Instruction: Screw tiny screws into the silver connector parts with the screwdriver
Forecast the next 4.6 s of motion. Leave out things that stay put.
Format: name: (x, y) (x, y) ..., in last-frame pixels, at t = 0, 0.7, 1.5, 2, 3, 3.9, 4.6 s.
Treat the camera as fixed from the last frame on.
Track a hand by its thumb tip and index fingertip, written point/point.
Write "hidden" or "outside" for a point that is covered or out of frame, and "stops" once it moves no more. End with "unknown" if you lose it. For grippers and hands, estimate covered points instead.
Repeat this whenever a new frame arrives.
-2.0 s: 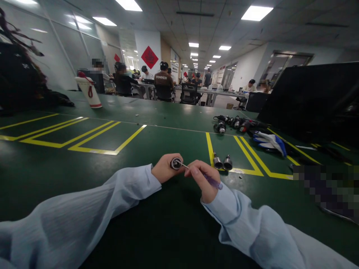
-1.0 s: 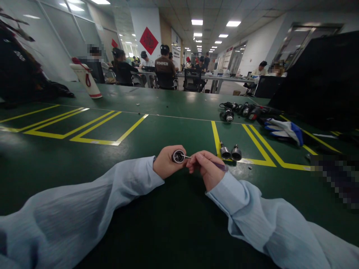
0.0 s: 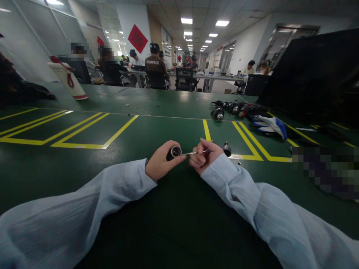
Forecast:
purple-handled screwdriver: (202, 152) (253, 130) (248, 131) (246, 131) hidden (191, 169) (190, 168)
silver connector part: (174, 152) (204, 147) hidden hidden (192, 141) stops
silver connector part: (227, 149) (227, 149) (232, 151) (224, 151) (177, 164) (170, 167) (167, 171)
left hand: (185, 157)/(181, 152) (210, 155)/(216, 142) (231, 156)/(240, 151) (226, 159)/(234, 147) (175, 167)/(177, 159) (167, 174)/(174, 163) (164, 177)/(172, 165)
right hand: (200, 136)/(205, 151) (256, 126)/(255, 130) (247, 122)/(246, 128) (245, 123)/(244, 128) unknown

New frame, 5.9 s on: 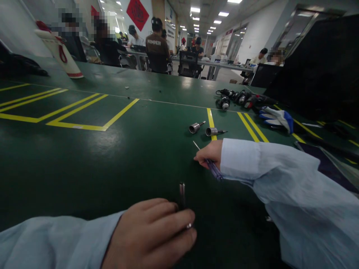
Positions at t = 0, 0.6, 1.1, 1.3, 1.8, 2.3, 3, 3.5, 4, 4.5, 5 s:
purple-handled screwdriver: (209, 162) (213, 174) (208, 150) (220, 147) (257, 183) (231, 207) (232, 207) (232, 207) (218, 205) (212, 200) (217, 197)
silver connector part: (184, 217) (172, 192) (184, 206) (183, 210) (172, 191) (170, 187) (168, 193) (167, 184) (169, 183) (170, 181) (173, 187)
tiny dark screw: hidden (191, 199) (191, 199) (191, 199) (191, 199) (191, 199) (191, 206) (177, 200) (177, 200) (173, 196) (175, 200)
left hand: (174, 238)/(200, 235) (168, 202)/(179, 183) (176, 229)/(196, 224) (174, 228)/(196, 227) (170, 203)/(180, 183) (170, 202)/(173, 176) (170, 207)/(173, 181) (172, 199)/(173, 171) (173, 197)/(175, 170) (172, 193)/(174, 170) (173, 201)/(181, 177)
right hand: (207, 170)/(211, 176) (208, 186)/(211, 190) (199, 157)/(202, 163) (204, 156)/(211, 162) (215, 174)/(236, 188) (211, 198)/(207, 198) (218, 204)/(217, 204) (214, 202)/(213, 197) (199, 201)/(199, 198) (196, 200)/(192, 198) (200, 196)/(198, 195)

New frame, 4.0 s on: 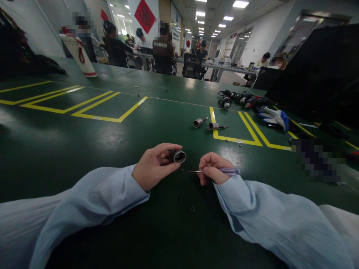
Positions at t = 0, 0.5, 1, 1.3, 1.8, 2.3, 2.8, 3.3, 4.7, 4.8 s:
purple-handled screwdriver: (216, 171) (211, 170) (215, 166) (213, 167) (214, 172) (218, 173) (218, 171) (215, 172) (207, 178) (208, 178)
tiny dark screw: (182, 170) (182, 167) (184, 168) (184, 169) (184, 168) (185, 167) (179, 153) hidden hidden hidden
left hand: (182, 166)/(183, 149) (181, 164)/(183, 149) (182, 169)/(188, 153) (181, 169)/(188, 153) (179, 166)/(186, 151) (178, 160)/(182, 145) (180, 163)/(181, 146) (182, 162)/(184, 146) (184, 157)/(185, 150) (184, 157)/(185, 150)
right hand: (202, 169)/(202, 167) (199, 170)/(196, 168) (202, 166)/(201, 165) (204, 169)/(201, 168) (200, 171)/(196, 171) (206, 171)/(204, 173) (206, 167)/(204, 169) (204, 167)/(198, 168) (198, 172)/(191, 175) (201, 173)/(194, 175)

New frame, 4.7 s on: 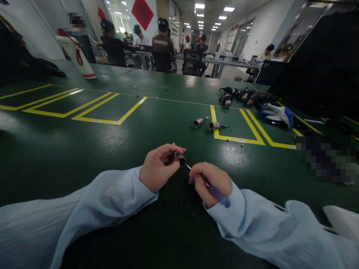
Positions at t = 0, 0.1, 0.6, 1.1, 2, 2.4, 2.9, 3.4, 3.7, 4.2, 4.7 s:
purple-handled screwdriver: (207, 184) (207, 185) (214, 188) (210, 195) (218, 196) (212, 186) (205, 188) (206, 191) (210, 196) (211, 201) (214, 200)
silver connector part: (179, 159) (179, 160) (178, 159) (178, 160) (181, 157) (184, 159) (181, 161) (181, 165) (182, 169) (182, 172) (182, 173)
tiny dark screw: (181, 204) (181, 204) (181, 204) (176, 205) (178, 181) (185, 161) hidden hidden hidden hidden hidden
left hand: (183, 162)/(184, 154) (183, 161)/(184, 154) (181, 162)/(182, 152) (182, 163)/(183, 154) (182, 164)/(186, 148) (184, 167)/(188, 151) (183, 165)/(186, 155) (182, 169)/(186, 160) (181, 174)/(186, 167) stops
right hand: (198, 178)/(190, 181) (201, 179)/(193, 181) (205, 194)/(201, 194) (199, 199)/(194, 200) (203, 189)/(198, 194) (203, 178)/(196, 180) (196, 181)/(187, 184) (197, 183)/(189, 187) (200, 189)/(190, 193) (201, 192)/(193, 198) (203, 192)/(195, 197)

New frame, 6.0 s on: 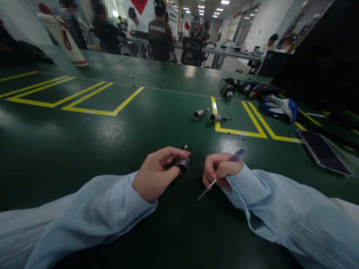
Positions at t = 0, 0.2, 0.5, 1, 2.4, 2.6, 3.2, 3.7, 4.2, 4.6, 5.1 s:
purple-handled screwdriver: (223, 172) (224, 172) (225, 172) (223, 169) (216, 206) (211, 185) (206, 144) (205, 147) stops
silver connector part: (182, 164) (182, 165) (184, 166) (185, 164) (186, 165) (183, 153) (179, 128) (180, 132) stops
left hand: (184, 168)/(189, 157) (185, 168)/(189, 159) (187, 169)/(190, 159) (187, 169)/(192, 153) (187, 165)/(194, 158) (184, 150)/(189, 144) (183, 126)/(185, 121) (181, 130)/(189, 126) (180, 131)/(190, 127) stops
right hand: (218, 175)/(216, 177) (217, 177)/(214, 179) (219, 176)/(214, 178) (217, 175)/(214, 174) (202, 197)/(195, 197) (201, 175)/(193, 177) (199, 139)/(193, 139) (197, 141)/(191, 141) stops

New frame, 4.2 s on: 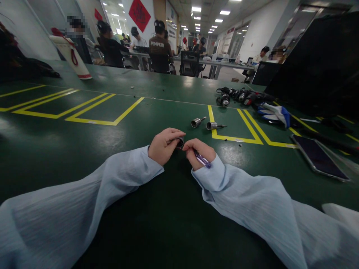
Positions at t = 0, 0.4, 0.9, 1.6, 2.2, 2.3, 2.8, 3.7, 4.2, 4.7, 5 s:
purple-handled screwdriver: (197, 155) (199, 155) (200, 155) (198, 157) (204, 148) (203, 146) (204, 147) (200, 150) (199, 148) (197, 150) (195, 151)
silver connector part: (179, 143) (180, 143) (178, 144) (179, 144) (179, 144) (179, 142) (179, 141) (169, 142) stops
left hand: (177, 140)/(187, 136) (178, 141)/(187, 136) (176, 142)/(186, 137) (176, 142)/(188, 137) (183, 150)/(188, 138) (184, 148)/(186, 137) (185, 147)/(184, 135) (180, 146)/(174, 146) (179, 148)/(174, 149) (177, 144)/(172, 145) (177, 144)/(172, 146)
right hand: (190, 150)/(183, 153) (192, 149)/(185, 150) (191, 151)/(186, 151) (190, 152)/(184, 153) (192, 142)/(191, 142) (189, 141)/(192, 141) (195, 140)/(196, 147) (190, 147)/(189, 148) (189, 145)/(185, 147) (184, 148)/(181, 147) (186, 150)/(181, 151)

